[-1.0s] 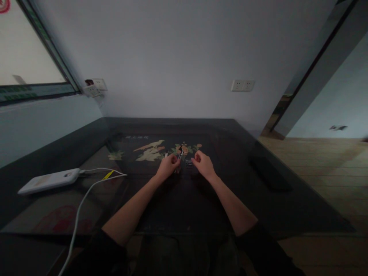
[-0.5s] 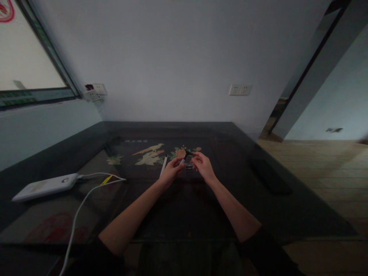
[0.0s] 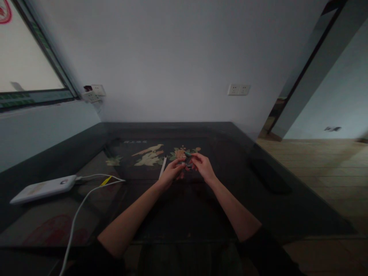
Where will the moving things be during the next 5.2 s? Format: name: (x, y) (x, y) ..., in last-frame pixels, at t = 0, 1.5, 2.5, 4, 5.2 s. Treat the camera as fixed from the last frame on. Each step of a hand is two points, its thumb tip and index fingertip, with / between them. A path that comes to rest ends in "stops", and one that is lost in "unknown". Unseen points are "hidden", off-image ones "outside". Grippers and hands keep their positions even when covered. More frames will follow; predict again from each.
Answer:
silver nail clipper: (186, 162) (183, 159) (178, 157) (184, 162) (185, 160)
left hand: (187, 163)/(187, 160) (180, 163)/(184, 156) (177, 163)/(180, 161) (184, 167)/(187, 162) (183, 162)/(183, 160)
right hand: (192, 159)/(189, 156) (187, 158)/(188, 162) (189, 156)/(190, 159) (182, 165)/(185, 164) (188, 159)/(188, 164)

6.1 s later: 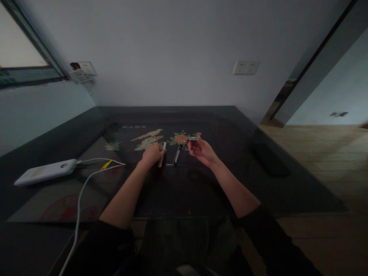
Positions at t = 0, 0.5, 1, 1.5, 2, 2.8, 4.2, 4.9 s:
silver nail clipper: (193, 139) (195, 137) (200, 132) (201, 133) stops
white nail file: (163, 153) (172, 139) (188, 138) (189, 138) (191, 140) stops
left hand: (165, 150)/(161, 150) (173, 145)/(173, 143) (189, 147)/(190, 147) (190, 147)/(190, 150) (192, 149)/(191, 152) stops
right hand: (196, 134)/(187, 141) (199, 134)/(189, 139) (204, 131)/(197, 137) (203, 131)/(199, 140) (201, 133)/(197, 137) (202, 134)/(201, 141) (202, 133)/(199, 139) (203, 132)/(199, 139)

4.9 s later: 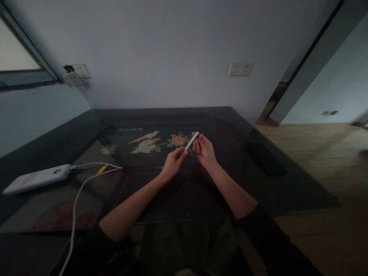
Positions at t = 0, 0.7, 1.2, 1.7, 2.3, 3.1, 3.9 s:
left hand: (189, 153)/(190, 153) (188, 151)/(189, 152) (187, 150)/(187, 151) (190, 153)/(191, 153) (190, 153)/(191, 153) (190, 153)/(191, 153) (184, 153)/(185, 139)

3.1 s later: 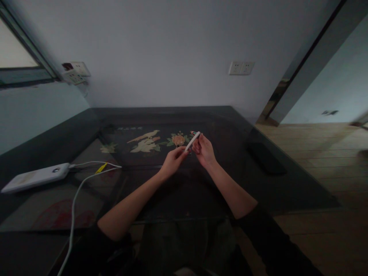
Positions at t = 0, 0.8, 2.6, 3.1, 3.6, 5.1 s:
left hand: (190, 152)/(191, 152) (184, 152)/(185, 138) (185, 152)/(186, 138) (188, 154)/(190, 141) (185, 152)/(186, 139) (185, 152)/(187, 140)
right hand: (200, 133)/(194, 137) (200, 133)/(199, 142) (199, 134)/(197, 141) (200, 134)/(194, 135) (201, 133)/(199, 144) (199, 133)/(199, 143)

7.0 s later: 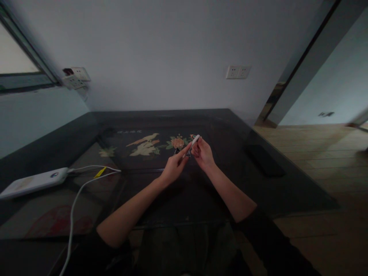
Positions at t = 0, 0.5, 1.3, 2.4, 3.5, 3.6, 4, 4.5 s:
right hand: (199, 136)/(193, 140) (198, 137)/(196, 145) (198, 136)/(197, 146) (199, 136)/(195, 143) (199, 136)/(195, 144) (199, 136)/(197, 146) (200, 136)/(194, 141) (199, 137)/(198, 147)

